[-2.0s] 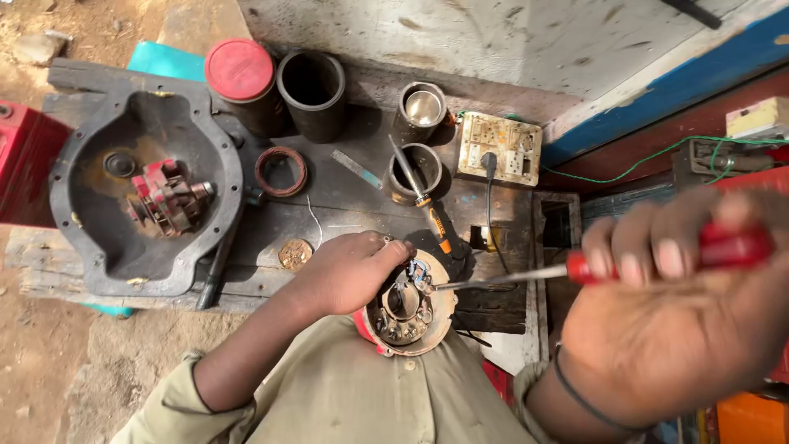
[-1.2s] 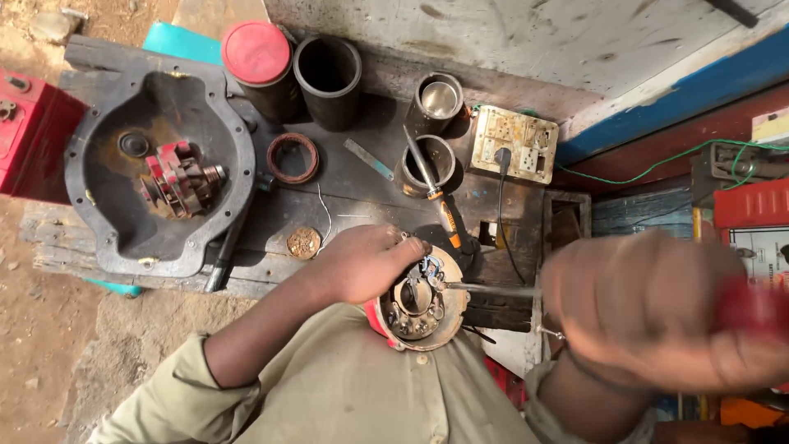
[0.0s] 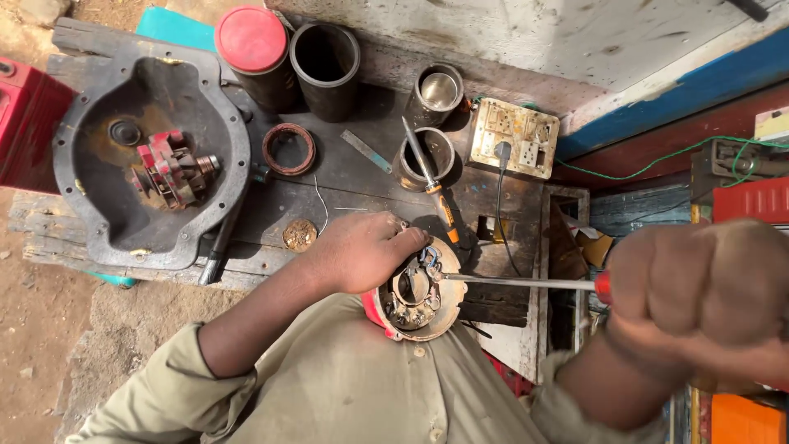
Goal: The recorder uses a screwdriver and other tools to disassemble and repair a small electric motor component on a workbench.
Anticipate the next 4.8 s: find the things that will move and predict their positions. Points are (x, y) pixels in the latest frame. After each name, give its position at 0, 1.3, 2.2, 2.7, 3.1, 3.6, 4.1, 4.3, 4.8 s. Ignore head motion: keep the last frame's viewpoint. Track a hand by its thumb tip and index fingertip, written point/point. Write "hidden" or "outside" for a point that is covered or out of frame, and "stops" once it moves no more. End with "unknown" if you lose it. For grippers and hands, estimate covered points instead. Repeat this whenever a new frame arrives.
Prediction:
red-handled screwdriver: (597, 286) (603, 313) (613, 271) (622, 244) (609, 238) (588, 227) (592, 264) (590, 266) (591, 143)
round red motor end housing: (414, 291) (413, 292) (417, 287) (420, 286) (413, 279) (409, 264) (413, 270) (414, 271) (409, 262)
left hand: (417, 243)/(408, 248) (412, 244)/(406, 252) (412, 251)/(416, 243) (413, 246)/(413, 243) (406, 246)/(405, 243) (399, 215)/(389, 241) (402, 228)/(397, 234) (406, 226)/(402, 235) (391, 224)/(392, 231)
right hand: outside/(750, 322) outside outside/(732, 261) (781, 231)/(755, 239) unknown

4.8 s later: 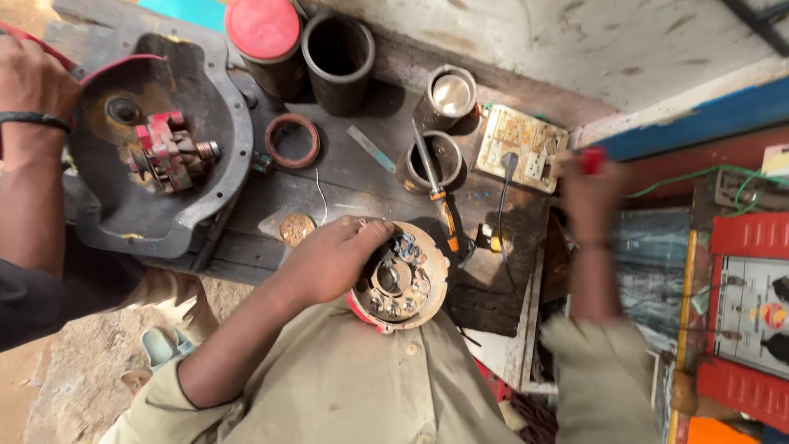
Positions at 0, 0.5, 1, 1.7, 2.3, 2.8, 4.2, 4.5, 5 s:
red-handled screwdriver: (589, 165) (528, 175) (518, 188) (608, 316) (606, 297) (606, 294) (582, 317) (579, 291) (550, 346)
round red motor end housing: (398, 277) (387, 270) (398, 275) (396, 297) (396, 295) (400, 292) (403, 291) (399, 296) (396, 288)
left hand: (383, 238)/(383, 244) (375, 217)/(370, 237) (393, 228)/(386, 235) (420, 238)/(386, 261) (420, 242)/(394, 261) (423, 236)/(384, 266) (415, 248)/(413, 253) (411, 255)/(380, 265) (393, 251)/(393, 254)
right hand: (572, 157)/(574, 166) (507, 172)/(518, 186) (503, 179)/(505, 186) (743, 348)/(728, 344) outside/(707, 336) outside/(708, 323) (752, 380)/(700, 397) (767, 377)/(731, 387) outside

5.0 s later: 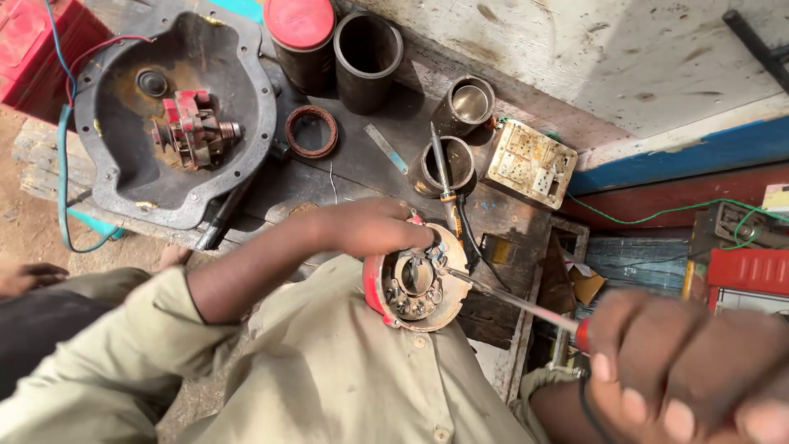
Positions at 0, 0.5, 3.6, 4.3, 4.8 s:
red-handled screwdriver: (582, 331) (596, 318) hidden (643, 254) (620, 271)
left hand: (419, 241)/(416, 246) (411, 255)/(409, 243) (427, 256)/(446, 247) (420, 247)/(441, 240) (415, 243)/(440, 237)
right hand: (756, 431)/(725, 431) outside/(765, 335) unknown

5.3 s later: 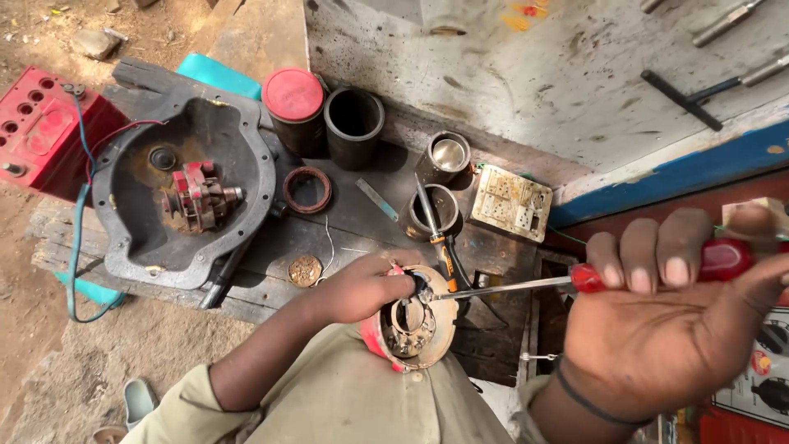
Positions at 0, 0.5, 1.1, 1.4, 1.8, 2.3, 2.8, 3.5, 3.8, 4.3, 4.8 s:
red-handled screwdriver: (587, 277) (588, 296) (569, 325) (584, 290) (566, 283) (581, 291) (601, 301) (598, 305) (602, 284) stops
left hand: (410, 285)/(427, 283) (412, 282)/(428, 274) (408, 285)/(425, 279) (413, 280)/(425, 265) (417, 283)/(431, 280) (419, 284)/(428, 283) (416, 285)/(427, 283) (416, 279)/(426, 281) (418, 280)/(433, 280) stops
right hand: (785, 284)/(653, 312) outside/(683, 314) outside/(722, 349) (757, 288)/(675, 300) (740, 327)/(666, 326) (745, 338)/(697, 335) (749, 312)/(717, 322) (757, 316)/(714, 325) (757, 280)/(690, 317) (766, 276)/(690, 292) (769, 295)/(684, 305)

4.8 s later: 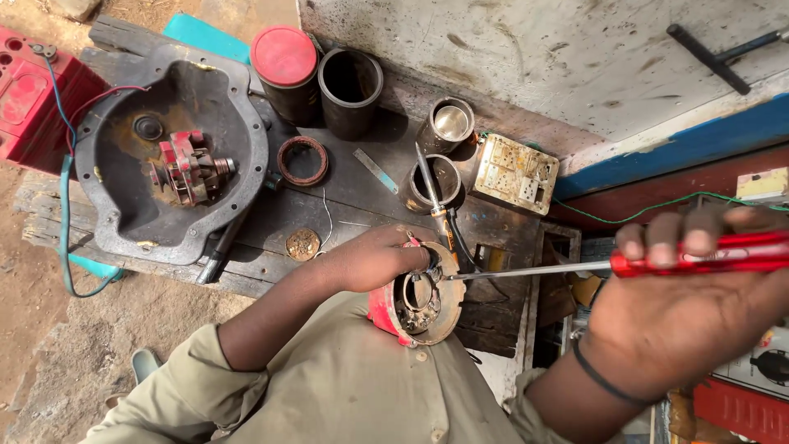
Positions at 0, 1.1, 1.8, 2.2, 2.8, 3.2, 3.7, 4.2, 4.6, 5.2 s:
red-handled screwdriver: (619, 264) (617, 244) (612, 284) (607, 284) (615, 235) (609, 237) (604, 236) (598, 242) (605, 279) (616, 254)
left hand: (425, 264)/(440, 265) (426, 256)/(430, 261) (422, 253)/(420, 263) (421, 261)/(423, 262) (413, 245)/(416, 256) (417, 248)/(424, 255) (419, 247)/(425, 254) (413, 247)/(433, 252) (417, 255)/(434, 258) (421, 252)/(437, 255)
right hand: outside/(709, 291) (780, 242)/(714, 264) outside/(751, 345) outside/(751, 306) (612, 222)/(643, 188) (652, 229)/(713, 207) (657, 246)/(765, 211) (707, 241)/(740, 190) (746, 280)/(742, 240) (759, 266)/(744, 231)

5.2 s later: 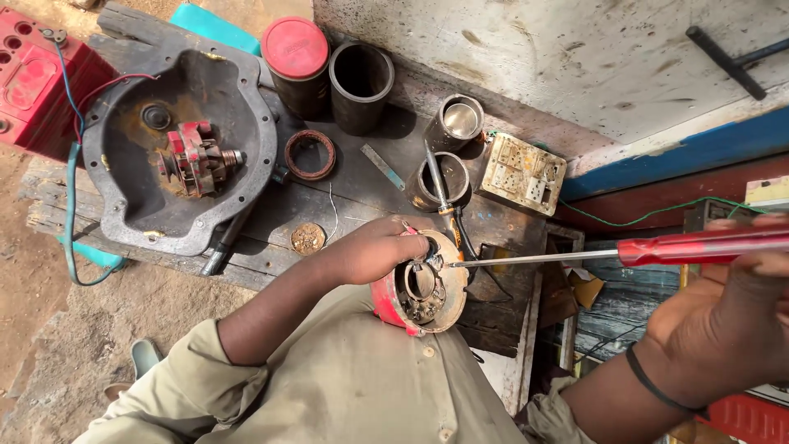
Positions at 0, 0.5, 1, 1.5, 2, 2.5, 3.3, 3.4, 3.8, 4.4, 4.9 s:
red-handled screwdriver: (626, 253) (619, 245) (606, 237) (605, 224) (611, 207) (607, 222) (614, 250) (614, 254) (633, 261) (463, 265) (463, 272)
left hand: (425, 246)/(440, 249) (423, 247)/(437, 250) (414, 246)/(429, 249) (411, 243)/(429, 246) (409, 242)/(425, 247) (409, 240)/(428, 242) (407, 239)/(428, 237) (407, 238)/(428, 234) (405, 236)/(428, 237) (422, 237)/(440, 241) (423, 249)/(424, 251)
right hand: (777, 269)/(761, 231) (778, 251)/(759, 217) (757, 237)/(738, 189) (751, 233)/(714, 177) (529, 212)/(547, 185) (526, 228)/(540, 199) (550, 248)/(577, 203) (552, 250)/(575, 204) (578, 259)/(594, 220) (443, 273)/(448, 257) (444, 277)/(448, 263)

